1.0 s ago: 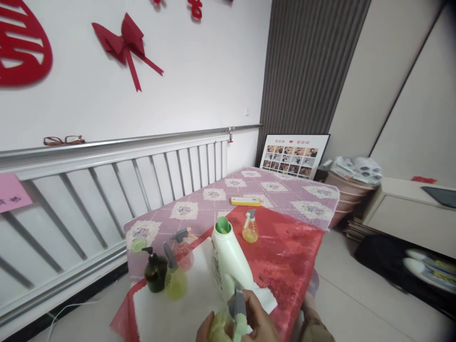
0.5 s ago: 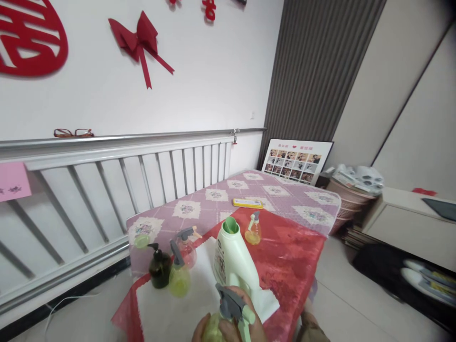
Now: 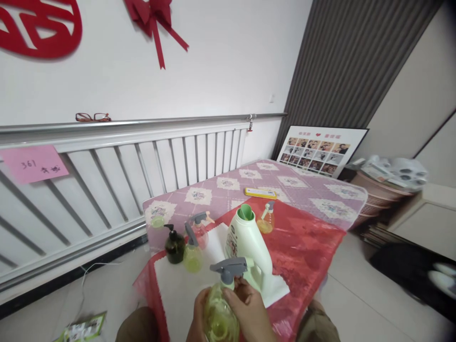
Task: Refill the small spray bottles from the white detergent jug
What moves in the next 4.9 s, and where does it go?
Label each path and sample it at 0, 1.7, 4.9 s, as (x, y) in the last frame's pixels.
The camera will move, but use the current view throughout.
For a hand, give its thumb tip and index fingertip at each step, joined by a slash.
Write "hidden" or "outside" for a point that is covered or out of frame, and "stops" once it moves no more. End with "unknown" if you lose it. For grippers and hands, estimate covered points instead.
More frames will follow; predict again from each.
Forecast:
clear yellow-green spray bottle body: (220, 316) hidden (225, 201)
gray and pale green trigger spray head: (230, 270) (185, 300) hidden
right hand: (223, 286)/(224, 274) (212, 305)/(201, 291) unknown

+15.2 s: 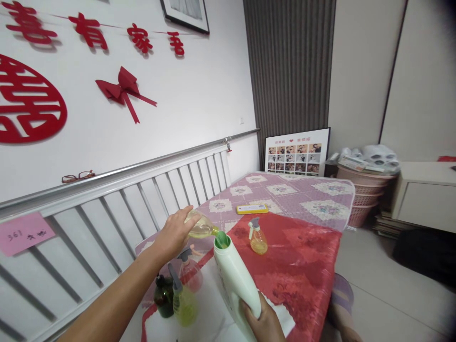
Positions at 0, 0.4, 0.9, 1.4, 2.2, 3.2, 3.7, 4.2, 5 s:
clear yellow-green spray bottle body: (199, 226) (199, 225) (200, 225) (200, 223) (204, 221) (150, 332) outside outside outside
gray and pale green trigger spray head: hidden hidden hidden hidden hidden outside outside outside (230, 275)
white detergent jug: (237, 280) (237, 281) (237, 281) (236, 280) (236, 281) (229, 283) (227, 278) stops
left hand: (182, 229)/(199, 215) (184, 228)/(200, 215) (183, 227)/(201, 215) (188, 231)/(203, 215) (190, 223)/(210, 214) unknown
right hand: (245, 300)/(243, 294) (245, 300)/(242, 295) (244, 300)/(242, 294) (244, 300)/(243, 293) (245, 300)/(243, 295) (241, 305)/(248, 297) outside outside (213, 293)/(218, 286)

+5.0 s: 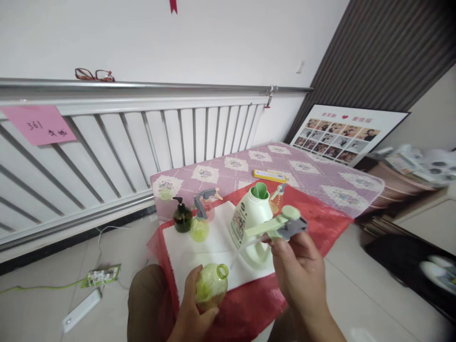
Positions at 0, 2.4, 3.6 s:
clear yellow-green spray bottle body: (211, 287) (224, 277) (221, 235)
gray and pale green trigger spray head: (282, 226) (234, 256) (224, 214)
left hand: (211, 307)/(199, 268) (229, 294)/(212, 258) (206, 229)/(196, 213)
right hand: (273, 237)/(274, 232) (229, 274)/(230, 249) (220, 243)/(225, 221)

